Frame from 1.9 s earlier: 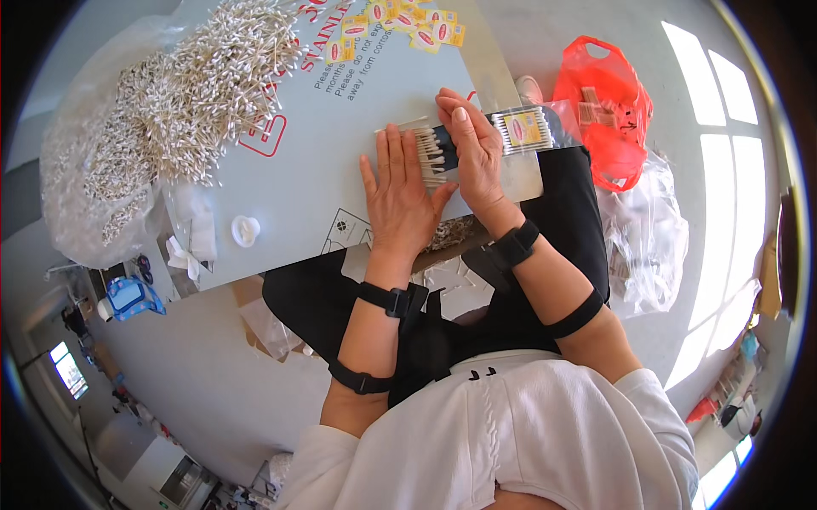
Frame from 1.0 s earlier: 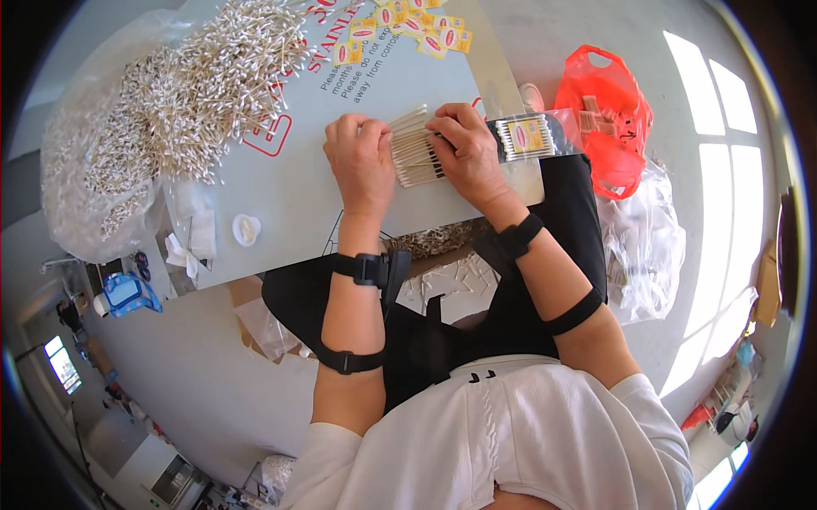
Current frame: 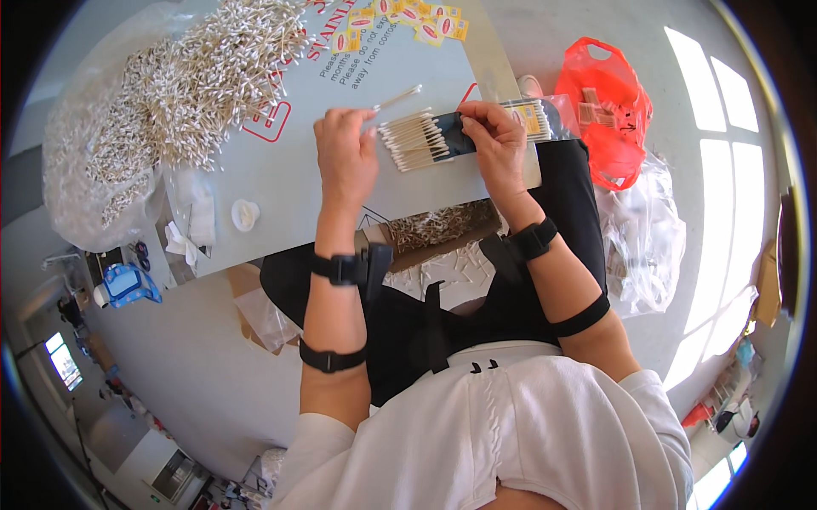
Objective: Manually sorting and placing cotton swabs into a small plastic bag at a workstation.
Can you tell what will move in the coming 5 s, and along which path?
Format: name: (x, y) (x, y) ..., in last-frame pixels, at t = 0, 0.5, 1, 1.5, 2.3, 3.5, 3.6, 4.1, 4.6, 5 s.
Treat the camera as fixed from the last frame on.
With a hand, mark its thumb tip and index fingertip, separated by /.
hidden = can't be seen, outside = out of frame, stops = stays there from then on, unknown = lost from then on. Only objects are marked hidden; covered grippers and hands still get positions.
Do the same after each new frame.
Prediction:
left hand: (372, 131)/(371, 114) (407, 150)/(405, 143) (402, 152)/(407, 140) (408, 140)/(409, 134) (394, 120)/(393, 95) (376, 126)/(347, 97) (381, 120)/(359, 93) (395, 141)/(396, 130) (414, 184)/(414, 179) (409, 142)/(387, 115)
right hand: (463, 119)/(460, 108) (446, 140)/(442, 133) (439, 127)/(445, 126) (438, 134)/(442, 129) (462, 114)/(463, 110) (456, 99)/(446, 82) (451, 98)/(440, 79) (450, 105)/(447, 91) (472, 98)/(452, 86) (466, 80)/(450, 71)

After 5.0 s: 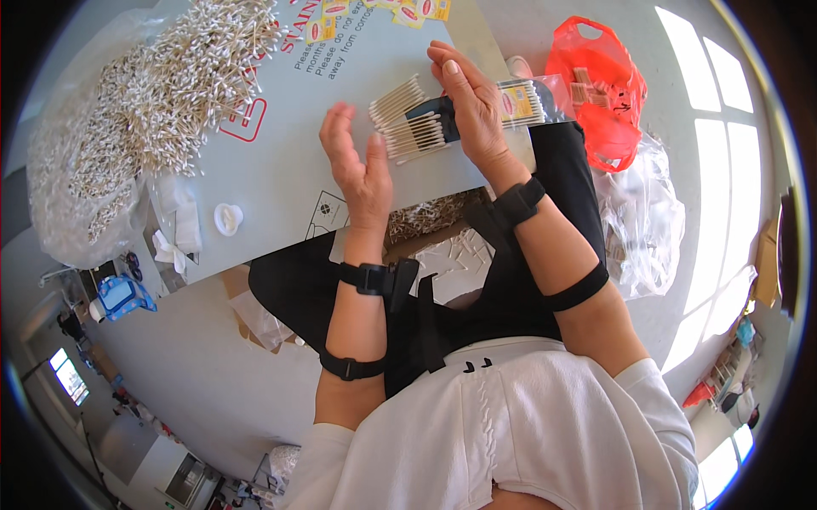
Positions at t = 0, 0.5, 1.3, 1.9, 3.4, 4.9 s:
left hand: (390, 131)/(364, 105) (335, 101)/(342, 71) unknown
right hand: (447, 62)/(431, 53) (427, 84)/(418, 67) (416, 78)/(408, 62) (430, 82)/(421, 66) (459, 140)/(456, 133) (452, 131)/(442, 118)

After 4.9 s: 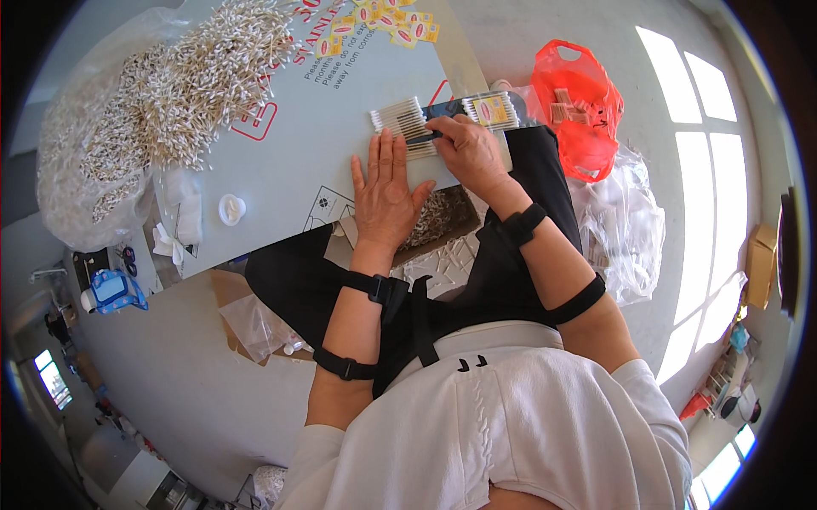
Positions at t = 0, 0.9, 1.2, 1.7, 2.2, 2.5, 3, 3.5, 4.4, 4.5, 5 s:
row of cotton swabs: (405, 127) (405, 129) (405, 130) (408, 135) (412, 142) (411, 141) (413, 143) stops
right hand: (439, 139)/(431, 127) (433, 127)/(427, 120) (421, 118)/(418, 112) (419, 124)/(417, 122) (423, 123)/(419, 123) (436, 114)/(428, 101) (461, 110)/(451, 97) (456, 156)/(449, 130) (451, 154)/(454, 147) (450, 158)/(453, 154) (444, 164)/(447, 163)

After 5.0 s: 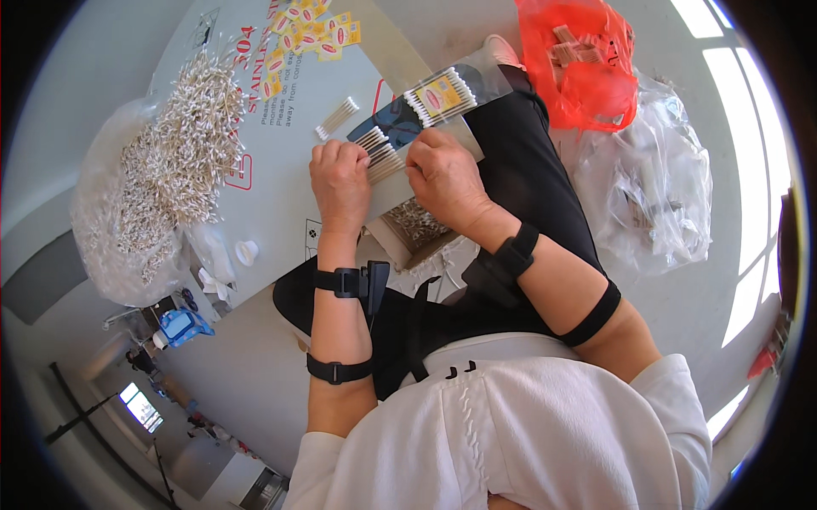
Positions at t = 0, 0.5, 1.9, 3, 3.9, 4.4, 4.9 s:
row of cotton swabs: (380, 154) (374, 156) (363, 148) (379, 153) (377, 158) (380, 154) (394, 145)
left hand: (365, 160)/(364, 158) (360, 164)/(356, 163) (369, 172)/(363, 170) (366, 164)/(359, 147) (333, 160)/(323, 138) (362, 170)/(322, 147) (421, 165)/(371, 129)
right hand: (415, 166)/(417, 164) (407, 155)/(411, 154) (396, 160)/(371, 164) (429, 133)/(418, 133) (391, 120)/(379, 102) (426, 100)/(410, 85) (443, 114)/(445, 102)

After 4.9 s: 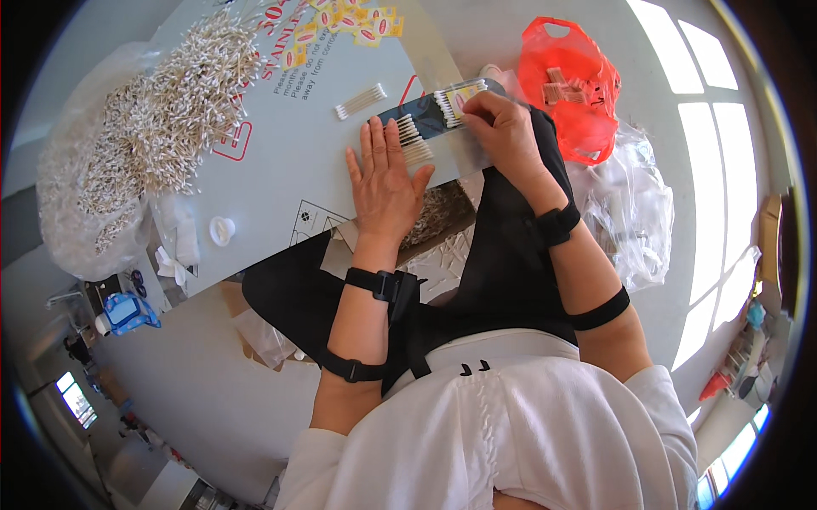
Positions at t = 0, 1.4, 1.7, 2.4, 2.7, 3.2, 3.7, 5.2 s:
right hand: (463, 120)/(466, 110) (434, 119)/(432, 115) (424, 127)/(426, 122) (460, 106)/(462, 103) (475, 179)/(479, 173) (437, 151)/(418, 113) (414, 118)/(406, 103) (375, 98)/(378, 92)

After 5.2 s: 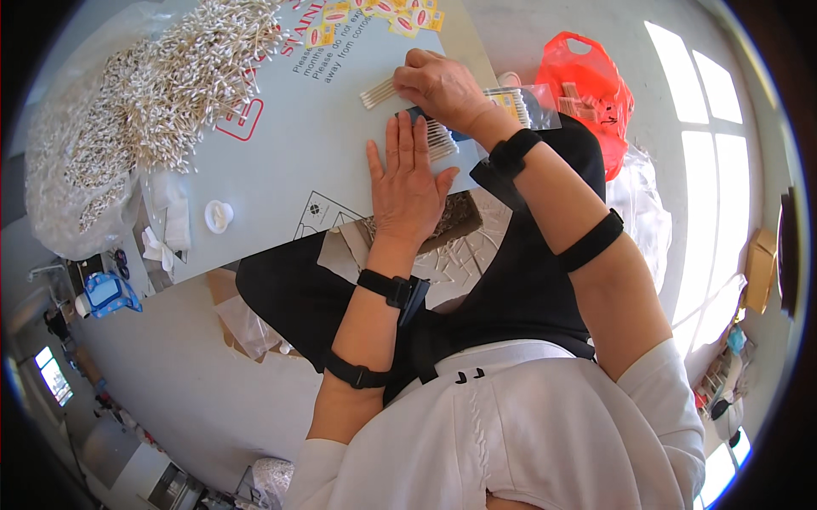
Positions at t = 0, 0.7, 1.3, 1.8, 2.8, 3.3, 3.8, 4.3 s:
row of cotton swabs: hidden (434, 137) (434, 136) (447, 119) (467, 114) (464, 113) (457, 117) (457, 117)
right hand: (401, 90)/(405, 85) (448, 92)/(436, 82) (484, 107)/(489, 106) (490, 104)/(491, 104) (494, 98)/(491, 77) unknown

